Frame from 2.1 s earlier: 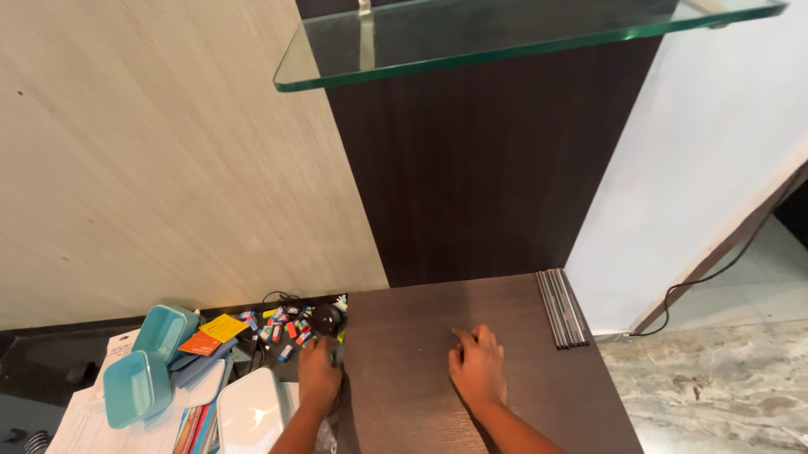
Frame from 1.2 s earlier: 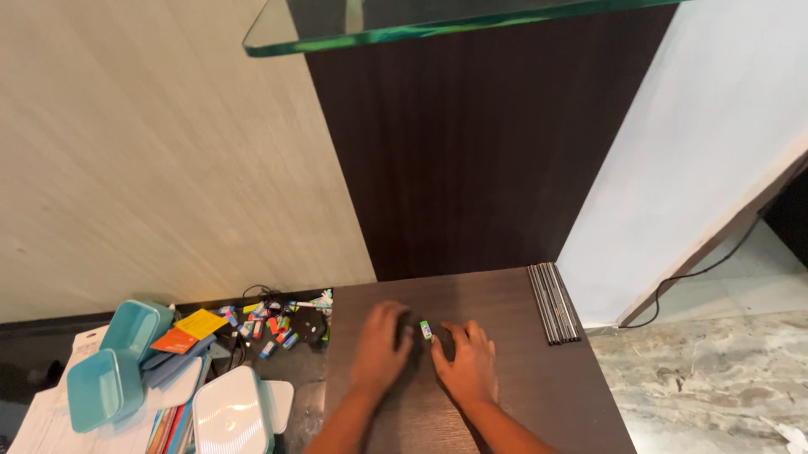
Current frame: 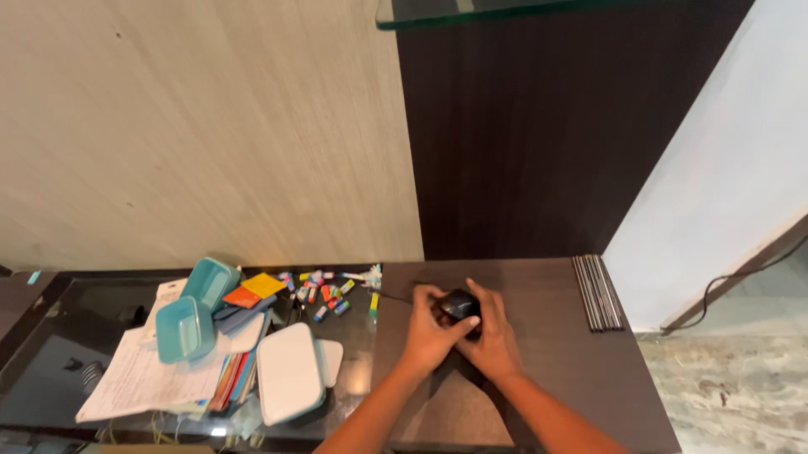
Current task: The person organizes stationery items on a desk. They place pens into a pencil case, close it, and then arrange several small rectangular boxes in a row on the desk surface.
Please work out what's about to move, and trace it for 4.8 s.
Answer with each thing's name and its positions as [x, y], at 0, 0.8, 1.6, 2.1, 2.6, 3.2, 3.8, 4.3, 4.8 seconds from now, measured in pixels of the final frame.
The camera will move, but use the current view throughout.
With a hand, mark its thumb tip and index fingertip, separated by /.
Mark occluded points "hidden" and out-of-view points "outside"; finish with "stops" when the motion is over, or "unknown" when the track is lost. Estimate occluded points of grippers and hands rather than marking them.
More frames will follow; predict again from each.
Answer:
black wired computer mouse: [460, 305] [503, 274] [406, 346] [415, 349] [402, 337] [560, 226] [677, 282] [624, 233] [609, 257]
white cardboard mouse box: [168, 295] [168, 295] [168, 295] [163, 312] [205, 245] [387, 265] [429, 359] outside outside
teal lunch box with white lid: [290, 372] [293, 373] [339, 347] stops
left hand: [475, 319]/[443, 292] [323, 376]/[258, 349] [154, 335]/[132, 329] [171, 323]/[160, 344] [230, 267]/[191, 251] [406, 275]/[403, 248] [422, 374]/[385, 305] [509, 251]/[507, 233] [504, 285]/[494, 289]
right hand: [454, 330]/[471, 281] [483, 271]/[497, 254] [415, 363]/[423, 329] [427, 347]/[437, 348] [408, 352]/[415, 320] [509, 211]/[510, 189] [585, 263]/[581, 226] [580, 209]/[599, 187] [592, 221]/[572, 216]

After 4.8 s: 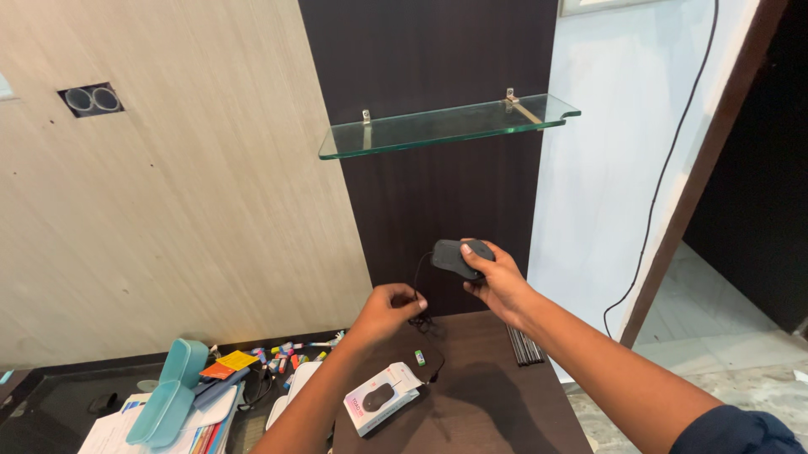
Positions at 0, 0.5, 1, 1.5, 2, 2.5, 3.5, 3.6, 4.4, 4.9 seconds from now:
black wired computer mouse: [461, 259] [432, 295] [426, 336] [450, 275] [444, 280] [408, 314] [416, 313] [415, 288] [404, 337] [424, 279]
left hand: [425, 299]/[421, 305] [428, 310]/[434, 296] [416, 292]/[407, 287] [396, 311]/[390, 299] [429, 312]/[431, 307] [409, 282]/[416, 262] [383, 286]/[396, 260] [405, 299]/[406, 276] [422, 300]/[428, 292] [400, 287]/[407, 265]
right hand: [466, 246]/[460, 248] [439, 279]/[429, 283] [418, 333]/[422, 319] [458, 269]/[440, 273] [430, 299]/[424, 271] [420, 315]/[405, 296] [426, 315]/[404, 307] [430, 298]/[412, 284] [418, 339]/[415, 305] [431, 290]/[426, 280]

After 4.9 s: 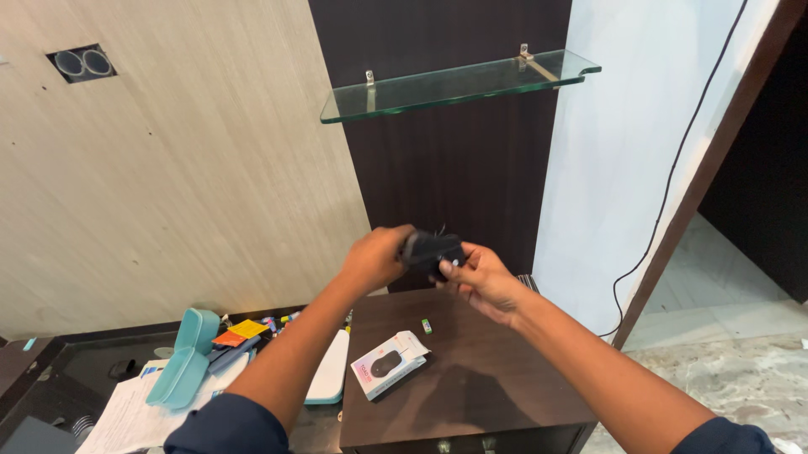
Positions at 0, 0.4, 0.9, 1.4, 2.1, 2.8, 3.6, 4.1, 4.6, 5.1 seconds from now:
black wired computer mouse: [432, 253] [450, 247] [431, 311] [439, 273] [450, 280] [446, 295] [465, 295] [446, 289] [438, 290] [437, 298]
white cardboard mouse box: [389, 364] [389, 364] [389, 364] [389, 364] [389, 364] [389, 364] [403, 349] [410, 327] [422, 338] [430, 341]
left hand: [406, 262]/[413, 240] [423, 282]/[443, 280] [413, 256]/[418, 251] [424, 287]/[429, 292] [443, 286]/[444, 291] [436, 281]/[417, 277] [409, 378]/[391, 318] [421, 345]/[394, 313] [420, 358]/[425, 333] [423, 361]/[415, 329]
right hand: [439, 265]/[434, 255] [453, 258]/[465, 245] [442, 318]/[428, 296] [448, 284]/[443, 273] [446, 291]/[457, 267] [439, 303]/[443, 279] [457, 298]/[468, 283] [442, 290]/[450, 275] [432, 298]/[441, 274] [428, 306]/[437, 285]

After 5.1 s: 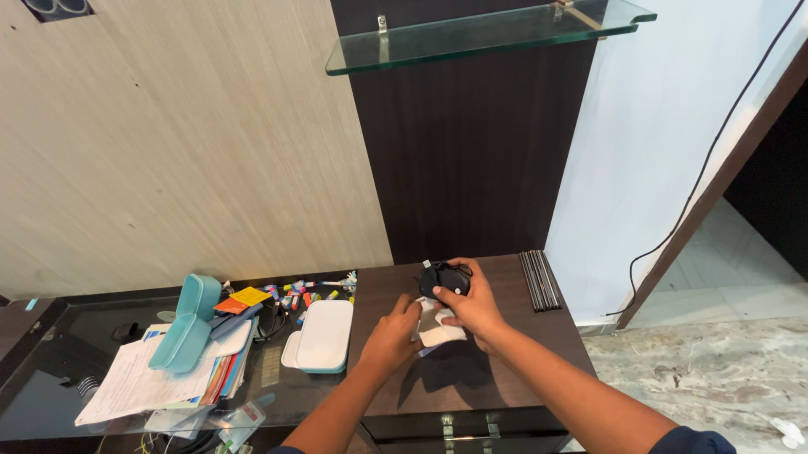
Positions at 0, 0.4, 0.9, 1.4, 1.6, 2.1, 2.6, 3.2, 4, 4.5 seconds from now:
black wired computer mouse: [444, 281] [440, 284] [457, 274] [456, 271] [456, 267] [473, 271] [473, 273] [467, 258] [449, 286] [445, 292]
left hand: [427, 345]/[420, 312] [434, 348]/[428, 317] [436, 338]/[431, 307] [438, 303]/[423, 307] [425, 312]/[428, 303] [426, 318]/[428, 318] [435, 310]/[442, 295] [423, 298]/[426, 279] [445, 321]/[422, 287] [425, 304]/[422, 289]
right hand: [435, 290]/[445, 268] [429, 290]/[443, 270] [446, 278]/[467, 258] [446, 276]/[463, 255] [446, 271]/[463, 251] [460, 273]/[479, 259] [461, 275]/[480, 262] [458, 264]/[477, 244] [443, 296]/[451, 269] [444, 304]/[448, 279]

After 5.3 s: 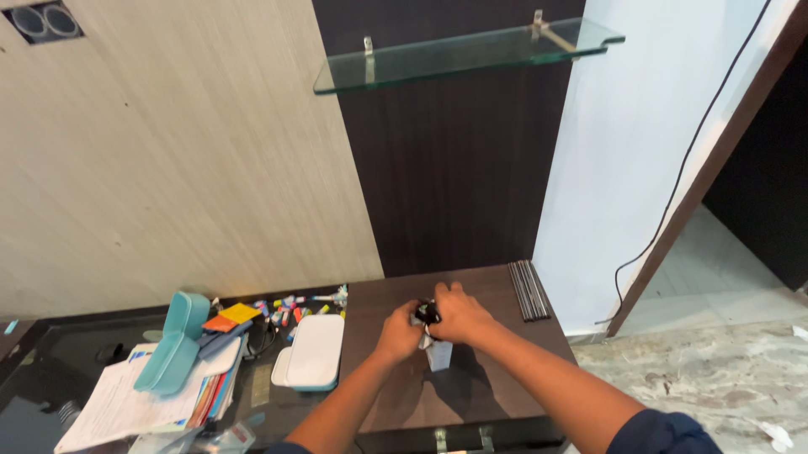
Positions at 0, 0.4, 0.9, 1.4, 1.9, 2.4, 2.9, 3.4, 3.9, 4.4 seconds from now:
black wired computer mouse: [427, 313] [423, 315] [430, 323] [427, 327] [434, 325] [438, 326] [431, 329] stops
left hand: [419, 324]/[417, 300] [415, 322]/[410, 305] [414, 313]/[409, 304] [411, 320]/[402, 310] [418, 315]/[422, 300] [428, 319]/[425, 303] [418, 324]/[417, 314] [423, 323]/[416, 322] [423, 315]/[418, 311] [418, 321]/[416, 320]
right hand: [431, 330]/[442, 297] [425, 328]/[439, 294] [422, 323]/[430, 303] [428, 326]/[428, 316] [442, 317]/[443, 300] [444, 309]/[443, 298] [437, 319]/[437, 316] [438, 319]/[437, 312] [436, 333]/[439, 319] [442, 329]/[436, 316]

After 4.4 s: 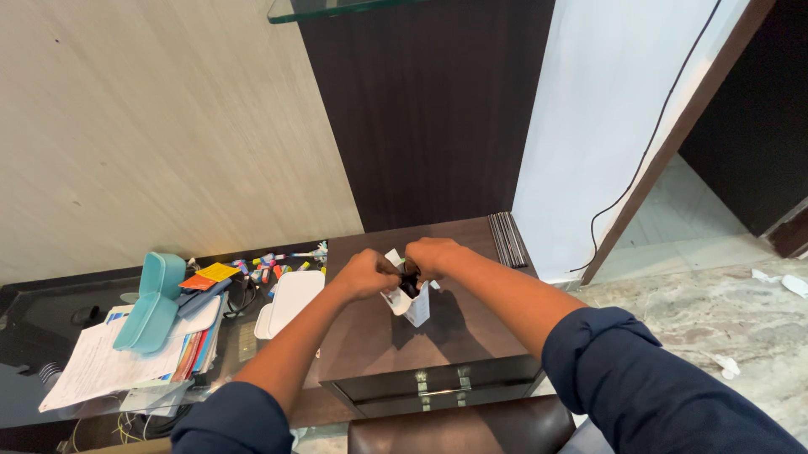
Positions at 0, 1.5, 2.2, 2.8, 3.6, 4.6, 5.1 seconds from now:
white cardboard mouse box: [413, 303] [406, 298] [403, 300] [407, 302] [400, 301] [228, 304] [241, 306]
left hand: [396, 282]/[394, 280] [394, 287]/[392, 274] [385, 285]/[376, 267] [408, 298]/[392, 279] [400, 292]/[379, 282] [252, 305]/[208, 295] [264, 307]/[230, 304]
right hand: [422, 288]/[415, 276] [413, 294]/[417, 287] [422, 279]/[412, 278] [416, 287]/[414, 272] [400, 333]/[419, 289] [373, 314]/[364, 308] [368, 316]/[361, 304]

